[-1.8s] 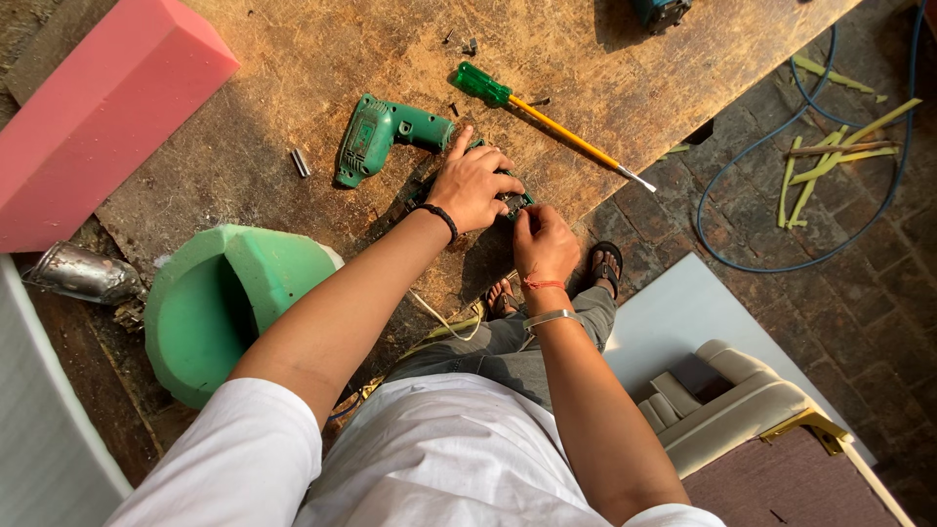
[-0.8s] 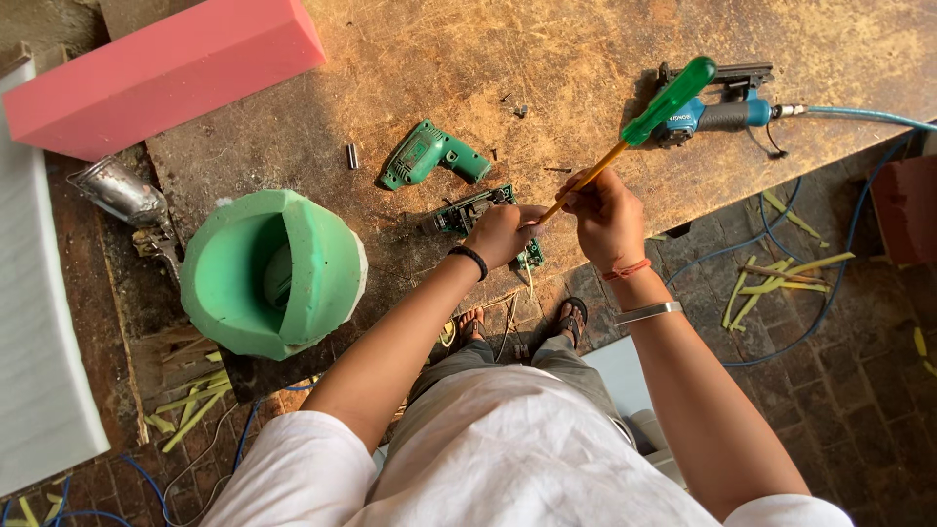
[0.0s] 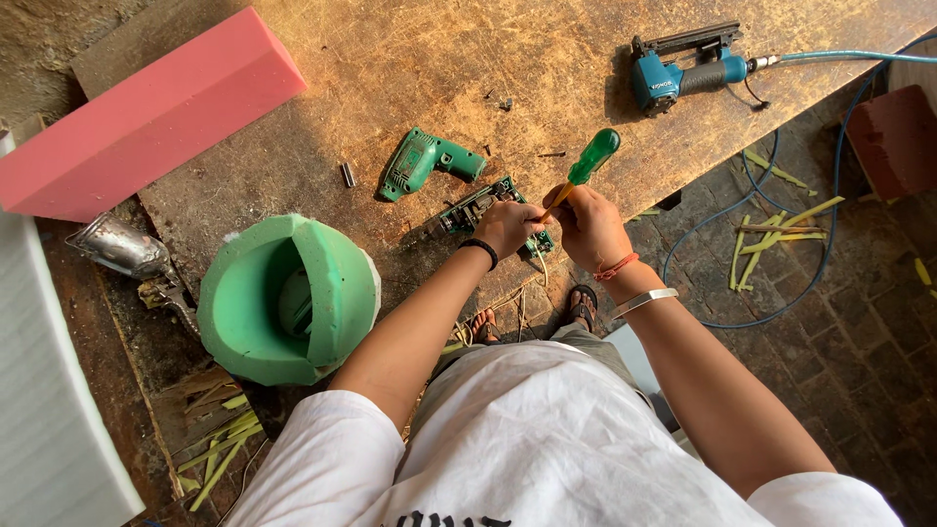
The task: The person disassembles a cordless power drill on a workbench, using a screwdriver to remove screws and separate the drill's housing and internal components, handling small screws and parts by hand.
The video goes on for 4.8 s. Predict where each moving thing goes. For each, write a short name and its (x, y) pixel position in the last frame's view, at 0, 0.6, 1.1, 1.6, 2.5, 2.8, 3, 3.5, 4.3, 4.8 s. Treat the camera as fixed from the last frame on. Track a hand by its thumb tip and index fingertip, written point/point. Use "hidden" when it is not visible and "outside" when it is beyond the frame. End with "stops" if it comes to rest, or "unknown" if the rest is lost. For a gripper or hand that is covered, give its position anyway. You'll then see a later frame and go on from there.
screwdriver with green handle and yellow shaft: (571, 183) (569, 193) (568, 198) (567, 196) (549, 197) (556, 198) (561, 203) (565, 208) stops
right hand: (557, 210)/(550, 200) (555, 217)/(550, 206) (552, 219)/(548, 209) (551, 219)/(547, 209) (536, 227)/(541, 213) (540, 221)/(535, 209) (533, 225)/(547, 217) (541, 224)/(546, 215) (538, 226)/(551, 218) (547, 227)/(540, 219)

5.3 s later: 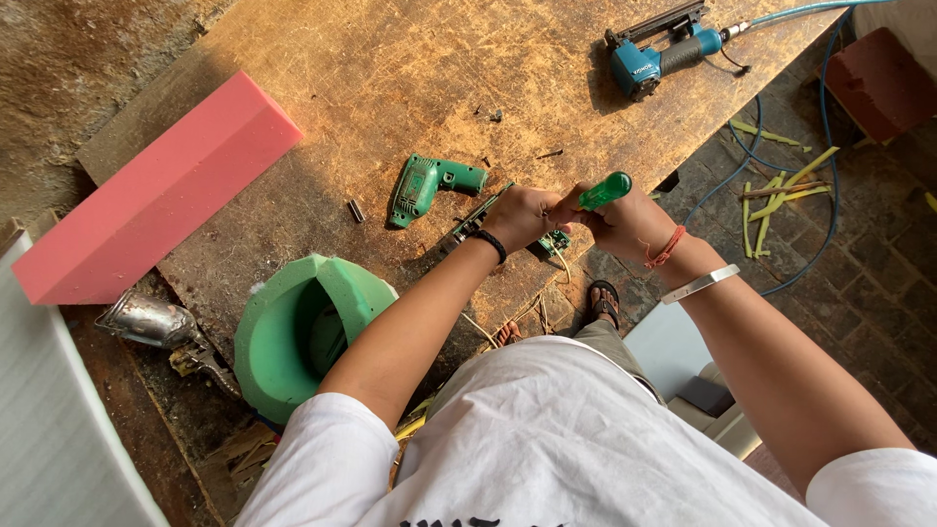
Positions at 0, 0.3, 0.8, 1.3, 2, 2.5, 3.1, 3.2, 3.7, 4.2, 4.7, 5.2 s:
screwdriver with green handle and yellow shaft: (587, 202) (585, 199) (592, 199) (582, 201) (585, 210) (585, 218) (584, 217) (584, 217) (562, 218) (560, 219) (567, 235) (556, 224)
left hand: (579, 214)/(563, 222) (575, 221)/(560, 217) (582, 218)/(563, 219) (572, 219)/(569, 218) (574, 232)/(570, 221) (564, 236)/(567, 224) (565, 234)/(569, 224) (565, 234)/(570, 224) (555, 227)/(553, 227) (552, 226)/(556, 229) (556, 237)/(555, 233) (549, 237)/(551, 233)
right hand: (576, 217)/(562, 214) (575, 215)/(562, 210) (584, 217)/(569, 209) (579, 214)/(569, 208) (571, 226)/(564, 218) (566, 231)/(560, 224) (564, 231)/(559, 222) (563, 231)/(559, 222) (554, 232)/(554, 223) (551, 232)/(535, 226) (555, 240)/(542, 232) (555, 234)/(539, 223)

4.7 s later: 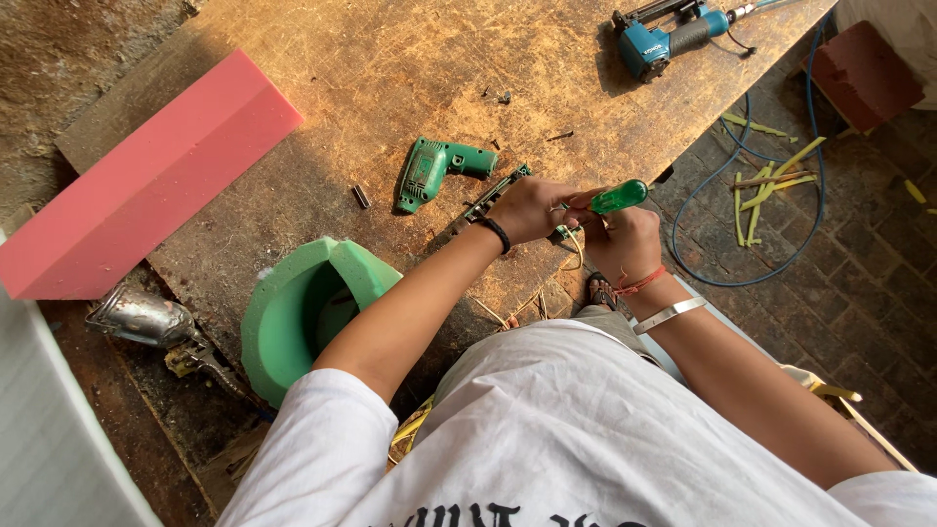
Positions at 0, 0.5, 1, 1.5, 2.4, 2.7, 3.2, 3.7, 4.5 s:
screwdriver with green handle and yellow shaft: (599, 203) (587, 193) (598, 199) (626, 163) (601, 169) stops
thin white power cord: (578, 249) (578, 249) (578, 249) (578, 249) (579, 243) (583, 229) (592, 205) (591, 198) (586, 207)
left hand: (580, 211)/(579, 207) (573, 211)/(575, 207) (576, 209)/(594, 196) (555, 228)/(554, 227) (576, 240)/(576, 246) (572, 228)/(562, 221) (575, 225)/(567, 219) (578, 213)/(576, 194) (576, 219)/(574, 215)
right hand: (586, 209)/(574, 200) (587, 202)/(571, 191) (590, 207)/(590, 198) (610, 157)/(616, 152) (587, 250)/(585, 243) (595, 235)/(590, 228) (600, 207)/(590, 205) (599, 197)/(595, 195) (597, 211)/(595, 207)

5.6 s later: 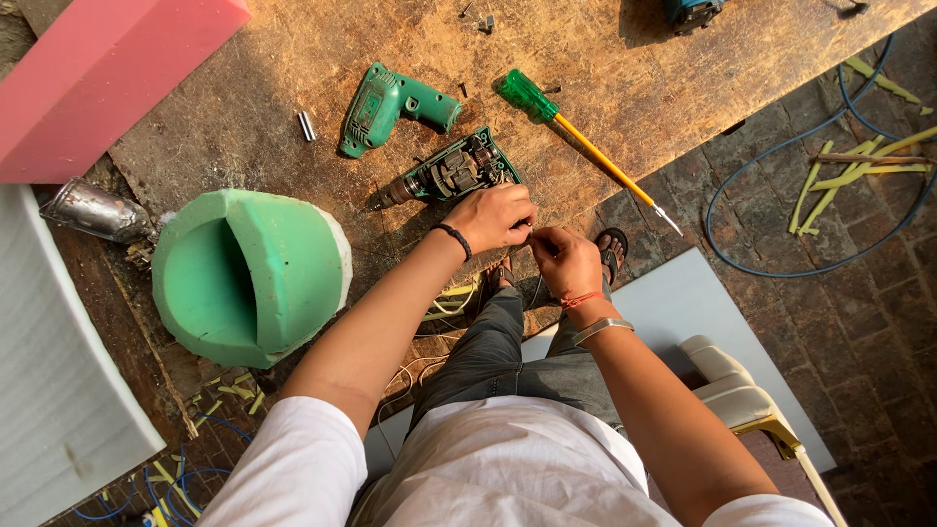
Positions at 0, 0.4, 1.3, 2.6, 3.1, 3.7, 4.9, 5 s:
screwdriver with green handle and yellow shaft: (587, 146) (587, 146) (568, 119) (569, 74) (524, 97) (463, 129) (544, 210) (568, 223)
left hand: (527, 226)/(525, 218) (534, 214)/(525, 203) (512, 219)/(509, 213) (380, 112)/(389, 110) (380, 114)/(386, 111) (445, 108)/(454, 106) (496, 269)/(499, 249) (461, 222)/(461, 215)
right hand: (537, 240)/(539, 232) (538, 236)/(541, 226) (549, 114)/(558, 103) (741, 26)/(734, 29) (643, 75)/(649, 69) (578, 179)/(562, 184) (574, 296)/(572, 287) (594, 304)/(591, 293)

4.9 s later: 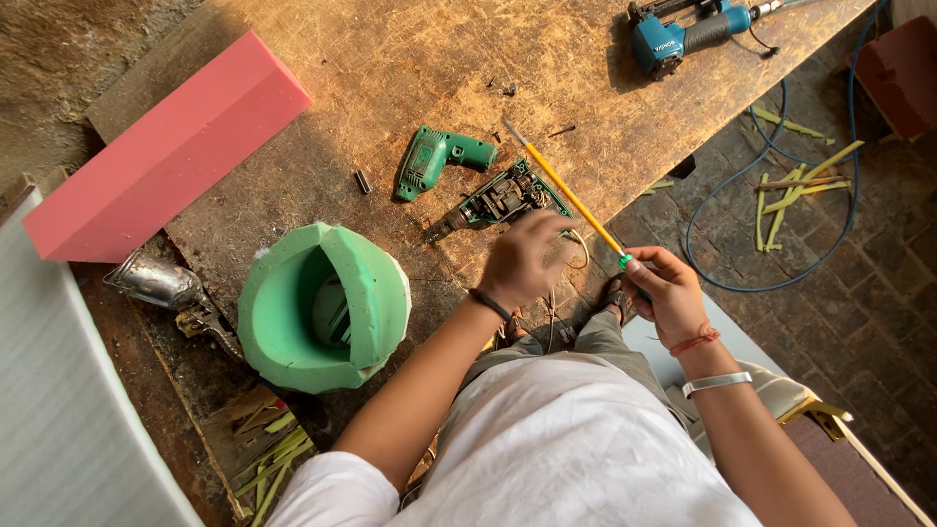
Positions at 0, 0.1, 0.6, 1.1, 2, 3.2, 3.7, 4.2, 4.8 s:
screwdriver with green handle and yellow shaft: (583, 211) (603, 220) (648, 259) (683, 245) (693, 284) (665, 208) (654, 209) (635, 201) (647, 197)
left hand: (564, 249)/(565, 231) (515, 231)/(512, 227) (530, 233)/(526, 229) (547, 215)/(551, 207) (554, 233)/(561, 234) (579, 227)/(583, 226) (575, 230)/(578, 229) (600, 224)/(620, 201) (626, 227)/(632, 205)
right hand: (631, 264)/(626, 260) (648, 270)/(642, 264) (708, 286)/(701, 279) (754, 272)/(748, 259) (749, 319)/(753, 297) (732, 201)/(722, 187) (717, 198)/(708, 185) (662, 201)/(652, 173) (647, 211)/(704, 198)

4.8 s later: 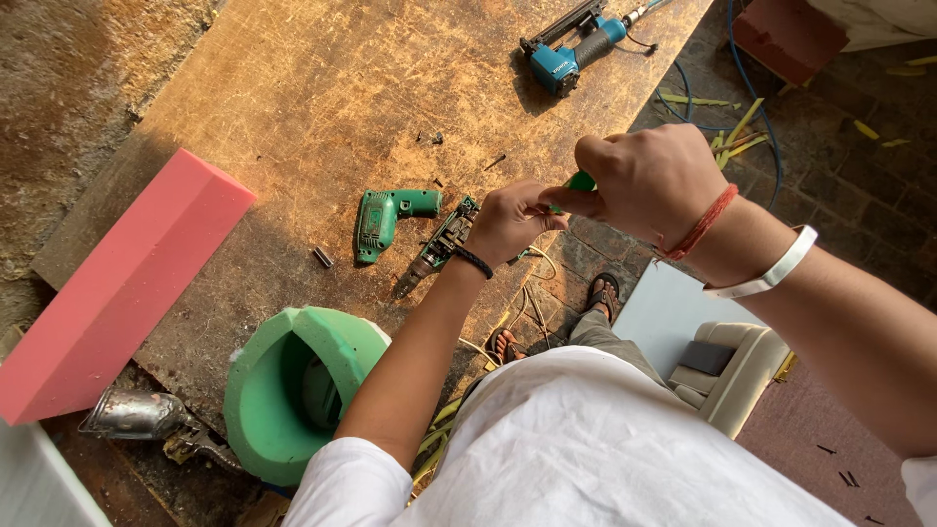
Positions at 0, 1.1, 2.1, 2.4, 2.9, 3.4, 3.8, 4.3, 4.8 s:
screwdriver with green handle and yellow shaft: (568, 192) (553, 190) (578, 192) (561, 204) (589, 207) (597, 229) (574, 225) stops
left hand: (563, 224)/(561, 203) (557, 207)/(562, 197) (566, 212)/(568, 209) (549, 227)/(556, 213) (516, 254)/(516, 219) (517, 257)/(516, 222) (517, 248)/(520, 237) (522, 251)/(520, 249) (522, 249)/(519, 248)
right hand: (568, 203)/(612, 178) (563, 195)/(564, 166) (572, 209)/(611, 173) (603, 224)/(586, 204) (644, 209)/(631, 192) (632, 229)/(661, 217) (627, 228)/(624, 212) (616, 229)/(618, 214) (610, 227)/(610, 213)

